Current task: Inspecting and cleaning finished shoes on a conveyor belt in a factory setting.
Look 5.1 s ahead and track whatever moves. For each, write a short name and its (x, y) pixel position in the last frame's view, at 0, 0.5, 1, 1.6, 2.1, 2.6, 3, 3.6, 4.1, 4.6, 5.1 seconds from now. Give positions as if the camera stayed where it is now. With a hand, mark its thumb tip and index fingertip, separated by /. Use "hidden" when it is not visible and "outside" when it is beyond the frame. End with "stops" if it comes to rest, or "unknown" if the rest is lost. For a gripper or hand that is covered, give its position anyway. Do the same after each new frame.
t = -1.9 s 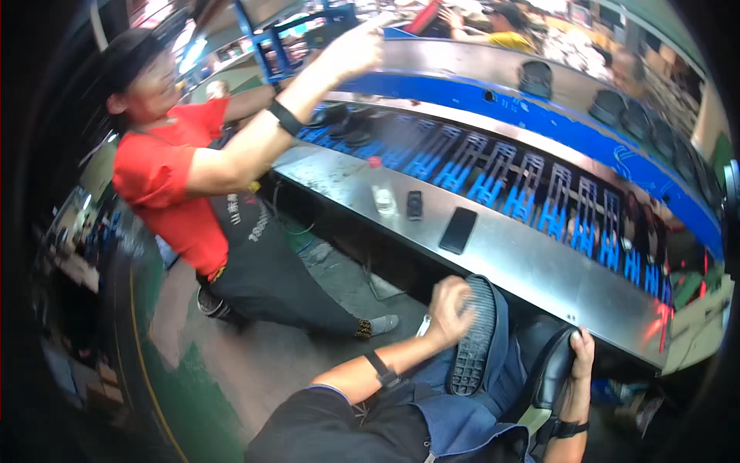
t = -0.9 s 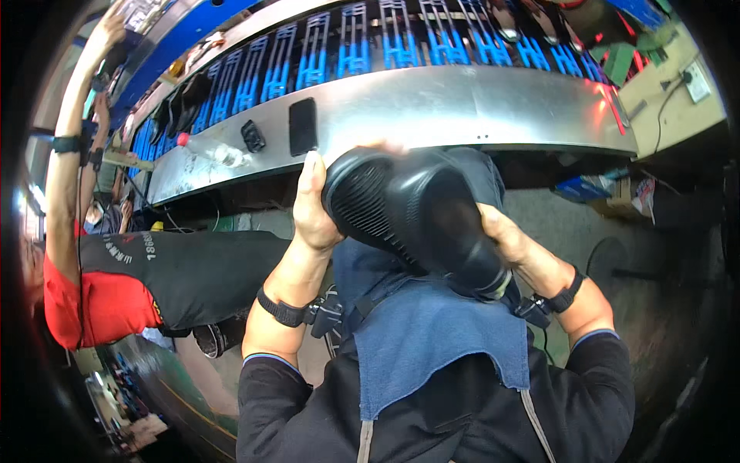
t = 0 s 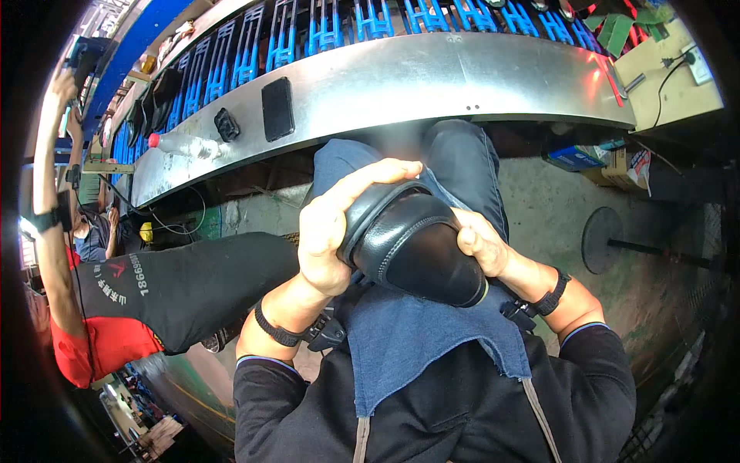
black rubber sole: (368, 208) (384, 223) (416, 213) (456, 174) (430, 186) (408, 199) (426, 195) (384, 114) (362, 180) (370, 196) (436, 174)
black leather shoe upper on green last: (419, 249) (426, 252) (454, 249) (499, 214) (482, 222) (469, 233) (467, 230) (352, 164) (352, 236) (369, 244) (395, 184)
left hand: (325, 215)/(398, 168) (350, 241)/(418, 190) (442, 290)/(431, 203) (480, 247)/(466, 149) (435, 229)/(442, 138) (406, 203)/(412, 133) (432, 220)/(424, 145) (365, 175)/(346, 117) (326, 224)/(349, 155) (350, 191)/(316, 142) (365, 133)/(403, 139)
right hand: (463, 234)/(418, 222) (470, 239)/(425, 228) (488, 229)/(429, 222) (512, 188)/(455, 181) (492, 191)/(439, 190) (490, 190)/(431, 192) (475, 188)/(430, 187) (404, 203)/(403, 158) (376, 225)/(350, 144) (387, 226)/(374, 171) (421, 247)/(380, 223)

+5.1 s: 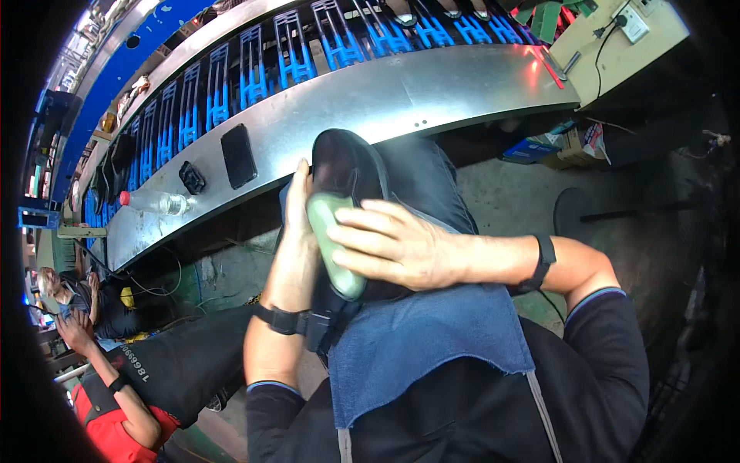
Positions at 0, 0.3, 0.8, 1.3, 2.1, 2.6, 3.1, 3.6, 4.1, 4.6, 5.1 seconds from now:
black rubber sole: (382, 191) (374, 231) (385, 227) (379, 194) (361, 159) (384, 238) (324, 115) (386, 149) (384, 143) (352, 174) (438, 211)
black leather shoe upper on green last: (345, 208) (349, 186) (363, 173) (358, 152) (351, 124) (377, 193) (337, 174) (391, 189) (387, 175) (368, 215) (439, 197)
left hand: (311, 166)/(348, 166) (308, 186)/(325, 172) (383, 227)/(385, 216) (382, 243)/(377, 224) (350, 153)/(345, 140) (377, 225)/(380, 171) (347, 158)/(285, 120) (401, 186)/(362, 144) (395, 171)/(365, 143) (369, 208)/(329, 177) (409, 239)/(381, 201)
right hand: (380, 263)/(330, 243) (348, 178)/(342, 152) (409, 220)/(408, 213) (408, 214)/(403, 198) (364, 133)/(362, 125) (391, 215)/(375, 212) (336, 149)/(364, 89) (391, 181)/(387, 126) (397, 159)/(393, 130) (369, 190)/(377, 145) (518, 156)/(491, 147)

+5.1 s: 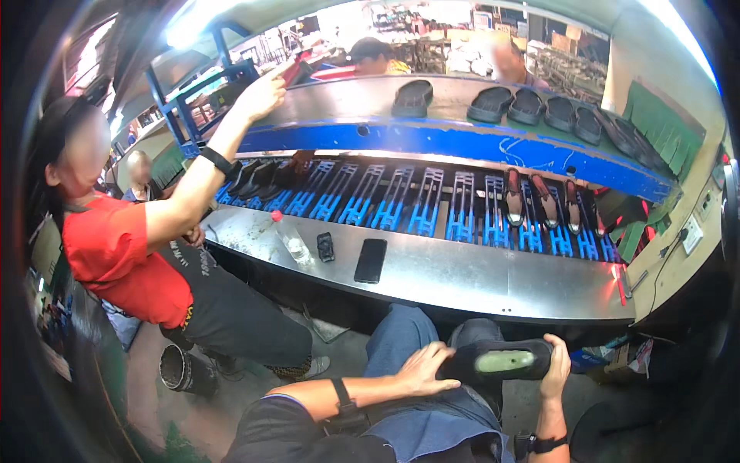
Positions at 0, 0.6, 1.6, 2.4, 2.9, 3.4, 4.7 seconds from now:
black rubber sole: (491, 370) (382, 224) (395, 194) hidden hidden hidden hidden
black leather shoe upper on green last: (497, 361) (379, 219) (394, 178) hidden hidden hidden hidden
black rubber sole: (413, 98) (413, 98) (438, 234) (405, 352) (420, 337) (435, 343) (433, 359)
black leather shoe upper on green last: (513, 197) hidden (536, 264) (502, 358) (485, 335) (469, 363) (473, 360)
left hand: (460, 382)/(455, 350) (391, 198)/(382, 193) (441, 336)/(434, 329) (383, 319)/(406, 305) (388, 295)/(424, 311) (420, 328)/(449, 338) (438, 391)/(449, 340)
right hand: (561, 349)/(546, 340) (506, 215)/(521, 202) (544, 286)/(555, 265) (526, 369)/(492, 367) (501, 350)/(463, 360) (474, 385)/(448, 384) (474, 385)/(444, 387)

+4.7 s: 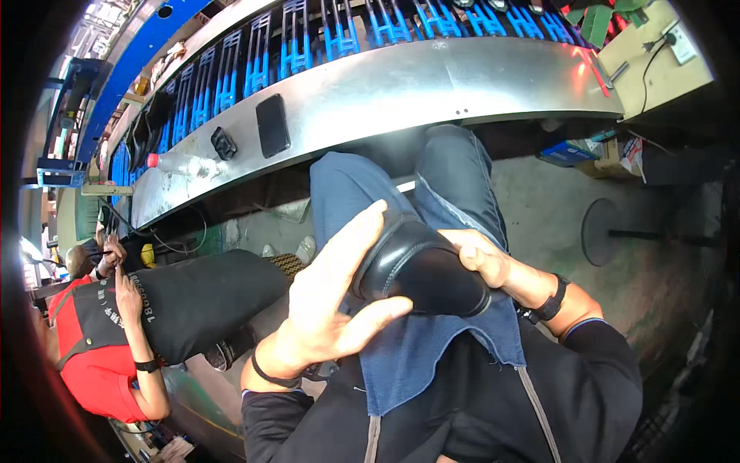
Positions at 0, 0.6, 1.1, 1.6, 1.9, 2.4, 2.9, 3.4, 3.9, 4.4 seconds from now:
black rubber sole: (376, 245) (420, 189) (394, 198) (409, 196) (367, 128) (356, 210) (379, 210) (394, 227) (414, 290) (429, 208)
black leather shoe upper on green last: (428, 272) (470, 219) (451, 223) (454, 229) (358, 190) (336, 256) (349, 253) (367, 257) (399, 232) (426, 154)
left hand: (404, 297)/(381, 217) (445, 258)/(397, 161) (401, 216)/(383, 138) (405, 238)/(383, 153) (358, 192)/(341, 146) (270, 231)/(335, 183) (292, 218)/(357, 171) (312, 209)/(373, 179) (327, 192)/(363, 187) (404, 136)/(411, 138)
right hand: (458, 251)/(421, 254) (494, 184)/(438, 185) (474, 186)/(419, 191) (473, 189)/(416, 193) (400, 219)/(404, 169) (349, 238)/(321, 163) (380, 197)/(350, 154) (382, 226)/(368, 161) (428, 280)/(400, 266) (427, 129)/(415, 136)

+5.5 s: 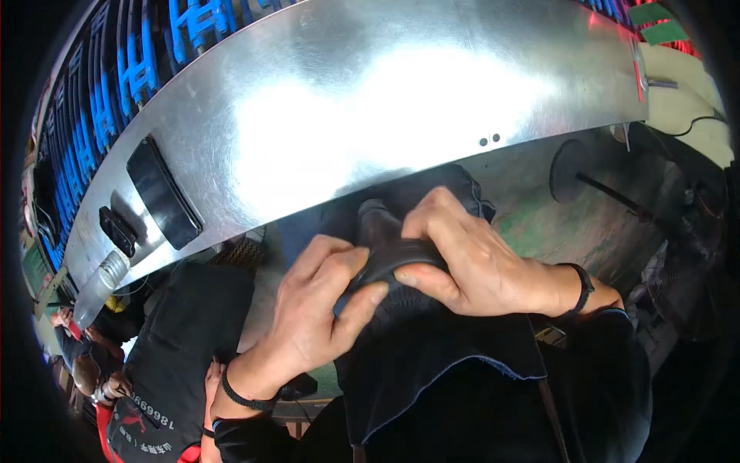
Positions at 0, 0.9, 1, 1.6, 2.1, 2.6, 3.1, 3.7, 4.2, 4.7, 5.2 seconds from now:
black rubber sole: (399, 289) hidden outside outside outside outside outside (108, 94) hidden hidden hidden
black leather shoe upper on green last: (382, 226) hidden outside outside outside outside (500, 457) (99, 93) hidden hidden hidden
black leather shoe upper on green last: hidden hidden hidden hidden hidden hidden hidden (685, 54) (601, 59) (591, 99) (583, 63)

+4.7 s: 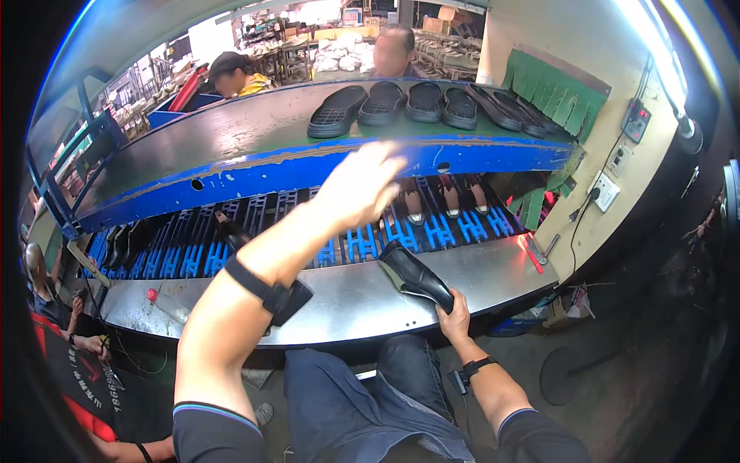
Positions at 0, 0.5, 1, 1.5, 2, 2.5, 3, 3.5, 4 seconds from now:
black leather shoe upper on green last: (416, 275) (412, 267) (407, 267) (409, 267) (409, 268) (414, 280) (416, 311) (394, 426) (376, 442)
black rubber sole: (382, 103) (386, 104) (385, 104) (383, 103) (384, 105) (377, 107) (305, 391) (308, 400) (317, 396)
left hand: (391, 191)/(399, 161) (380, 127)/(376, 112) unknown
right hand: (439, 306)/(452, 288) (439, 314)/(451, 295) (442, 312)/(453, 294) (441, 312)/(453, 294) (442, 311)/(453, 294) (443, 316)/(452, 296) (445, 270)/(452, 247) (413, 340)/(404, 338) (421, 366)/(397, 351)

